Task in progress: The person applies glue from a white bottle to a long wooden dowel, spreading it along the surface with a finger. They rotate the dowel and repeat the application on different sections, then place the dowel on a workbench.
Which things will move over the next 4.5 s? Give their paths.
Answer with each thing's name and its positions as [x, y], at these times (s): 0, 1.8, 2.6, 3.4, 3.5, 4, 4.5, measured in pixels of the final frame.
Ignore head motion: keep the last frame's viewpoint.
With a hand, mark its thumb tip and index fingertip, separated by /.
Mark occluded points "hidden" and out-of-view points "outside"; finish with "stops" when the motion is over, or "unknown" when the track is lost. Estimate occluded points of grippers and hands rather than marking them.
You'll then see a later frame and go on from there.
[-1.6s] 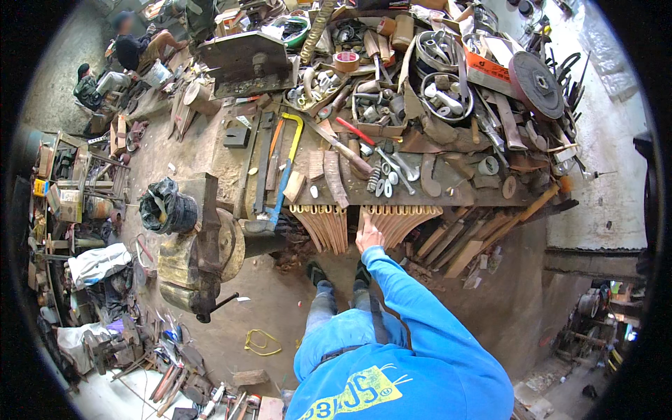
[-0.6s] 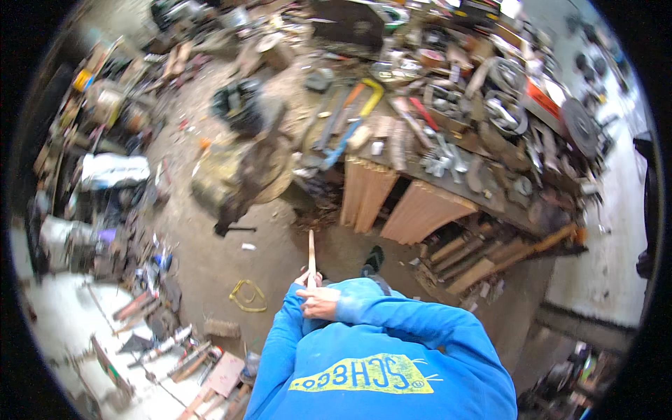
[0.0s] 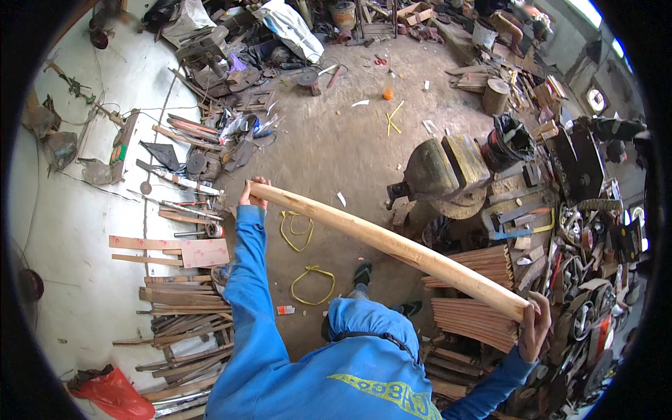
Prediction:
long pale wooden stick: [391, 243] [394, 228] [406, 175] [430, 169] [434, 167] [436, 189] [425, 135]
left hand: [245, 183]/[256, 180] [231, 151]/[238, 133] [273, 105]/[287, 93] [382, 60]/[391, 64] [389, 59]/[400, 61] [401, 74]/[405, 78] [403, 79]/[417, 84]
right hand: [527, 308]/[527, 305] [511, 327]/[535, 311] [522, 299]/[539, 289] [512, 323]/[502, 317] [500, 328]/[493, 320] [477, 332]/[480, 323] [459, 124]/[460, 136]

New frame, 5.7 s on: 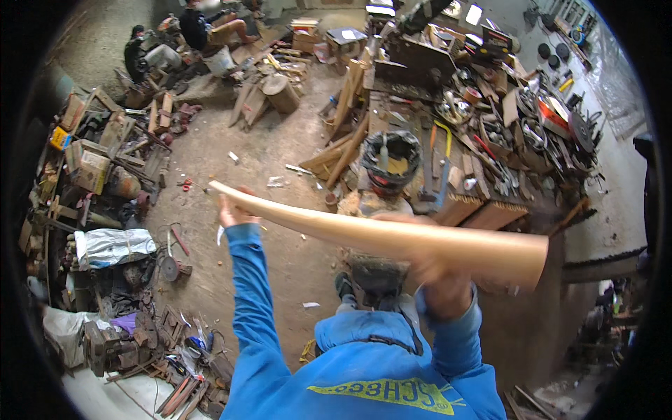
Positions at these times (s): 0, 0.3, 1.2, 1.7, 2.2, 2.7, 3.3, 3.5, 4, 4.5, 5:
long pale wooden stick: [352, 232] [374, 245] [374, 249] [378, 249] [374, 251] [374, 246] [381, 244] [383, 244] [393, 249] [391, 249] [380, 249]
dark metal vise handle: [370, 300] [370, 300] [370, 300] [370, 300] [370, 300] [369, 301] [378, 304] [382, 308] [352, 295] [338, 294] [362, 292]
left hand: [219, 197]/[235, 192] [244, 219]/[253, 220] [303, 237]/[302, 231] [299, 236]/[300, 230] [329, 278]/[330, 270] [347, 241]/[340, 227] [344, 240]/[322, 248] [345, 239]/[321, 247] [348, 247]/[328, 248] [348, 249]/[336, 248] [348, 252]/[338, 248]
right hand: [420, 254]/[396, 218] [510, 238]/[496, 246] [498, 241]/[486, 251] [496, 239]/[486, 249] [495, 268]/[478, 252] [364, 307]/[375, 298] [368, 303]/[380, 305] [348, 315]/[362, 320] [349, 300]/[352, 291] [341, 296]/[336, 291] [400, 311]/[404, 304]

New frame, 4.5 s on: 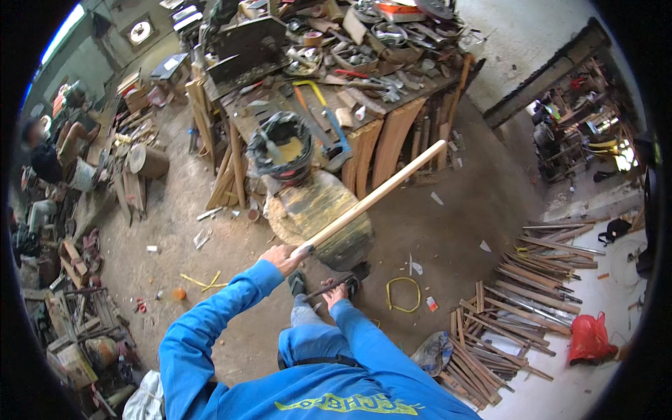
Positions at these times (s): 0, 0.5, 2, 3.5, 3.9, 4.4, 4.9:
long pale wooden stick: [341, 222] [333, 229] [316, 239] [283, 261] stops
dark metal vise handle: [330, 287] [350, 275] [350, 275] [350, 275] [350, 275] hidden hidden
left hand: [307, 251]/[296, 258] [310, 253]/[298, 256] [199, 319]/[210, 308] [284, 333]/[281, 328] [280, 336]/[277, 332] [275, 336]/[273, 331] [284, 336]/[281, 331]
right hand: [333, 286]/[325, 285] [390, 258]/[387, 251] [371, 273]/[372, 274] [298, 143]/[296, 141] [283, 250]/[282, 247] [273, 277]/[269, 274] [295, 260]/[292, 259]

